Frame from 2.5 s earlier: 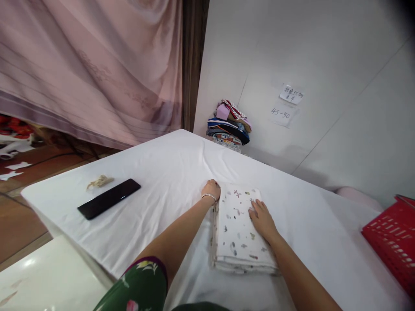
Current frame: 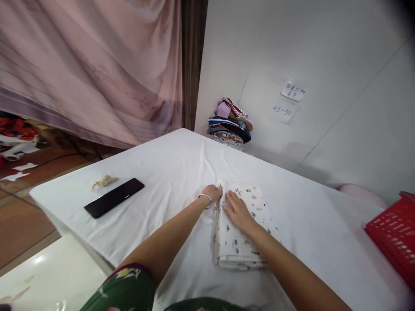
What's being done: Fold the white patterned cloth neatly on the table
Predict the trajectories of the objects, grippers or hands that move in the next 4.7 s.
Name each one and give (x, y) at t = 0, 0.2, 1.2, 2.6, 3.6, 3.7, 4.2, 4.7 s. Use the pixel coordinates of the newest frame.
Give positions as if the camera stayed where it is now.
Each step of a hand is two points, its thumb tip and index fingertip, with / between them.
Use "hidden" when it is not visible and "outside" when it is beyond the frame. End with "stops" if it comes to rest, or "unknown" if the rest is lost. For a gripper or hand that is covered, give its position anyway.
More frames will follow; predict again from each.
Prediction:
left hand: (220, 194)/(219, 196) (222, 194)/(219, 197) (218, 203)/(217, 204) (218, 191)/(217, 194) (216, 187)/(216, 189) (216, 187)/(215, 187) (216, 190)/(214, 186) (214, 189)/(211, 185)
right hand: (224, 206)/(226, 194) (222, 215)/(225, 199) (217, 243)/(217, 216) (224, 208)/(225, 195) (223, 188)/(219, 181) (222, 189)/(219, 182) (223, 191)/(219, 182) (217, 205)/(215, 193)

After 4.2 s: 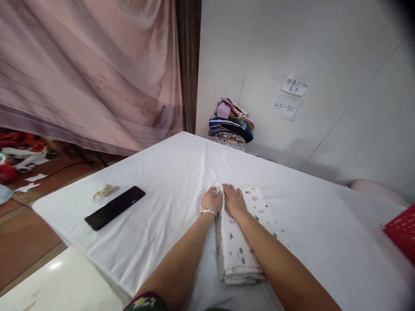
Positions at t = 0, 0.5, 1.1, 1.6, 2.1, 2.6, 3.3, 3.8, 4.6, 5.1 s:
left hand: (219, 194)/(217, 189) (217, 193)/(214, 189) (219, 192)/(214, 188) (224, 213)/(215, 199) (226, 235)/(218, 210) (224, 235)/(216, 212) (222, 232)/(219, 213) (223, 233)/(219, 213) (227, 228)/(219, 215) (225, 233)/(216, 213)
right hand: (226, 195)/(222, 185) (220, 211)/(218, 198) (244, 266)/(238, 243) (244, 265)/(238, 245) (244, 269)/(237, 247) (227, 269)/(225, 238) (271, 225)/(272, 217) (259, 225)/(260, 207) (225, 244)/(222, 225) (217, 197)/(218, 187)

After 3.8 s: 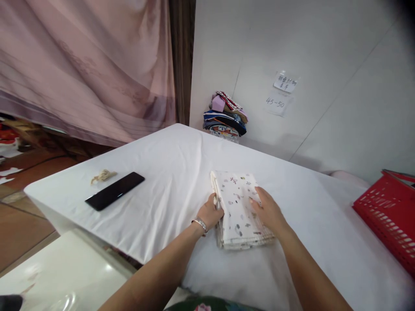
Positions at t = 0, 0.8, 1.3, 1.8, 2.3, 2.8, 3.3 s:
white patterned cloth: (241, 208) (243, 208) (241, 209) (239, 208) (241, 207) (241, 206) (255, 208)
left hand: (221, 210)/(216, 195) (224, 205)/(216, 196) (222, 210)/(214, 195) (219, 209)/(215, 195) (219, 209)/(215, 195) (219, 207)/(212, 192) (237, 231)/(233, 215)
right hand: (253, 201)/(253, 187) (223, 217)/(220, 202) (214, 181)/(215, 172) (217, 187)/(217, 179) (257, 247)/(251, 228) (269, 220)/(271, 206) (289, 206)/(290, 196)

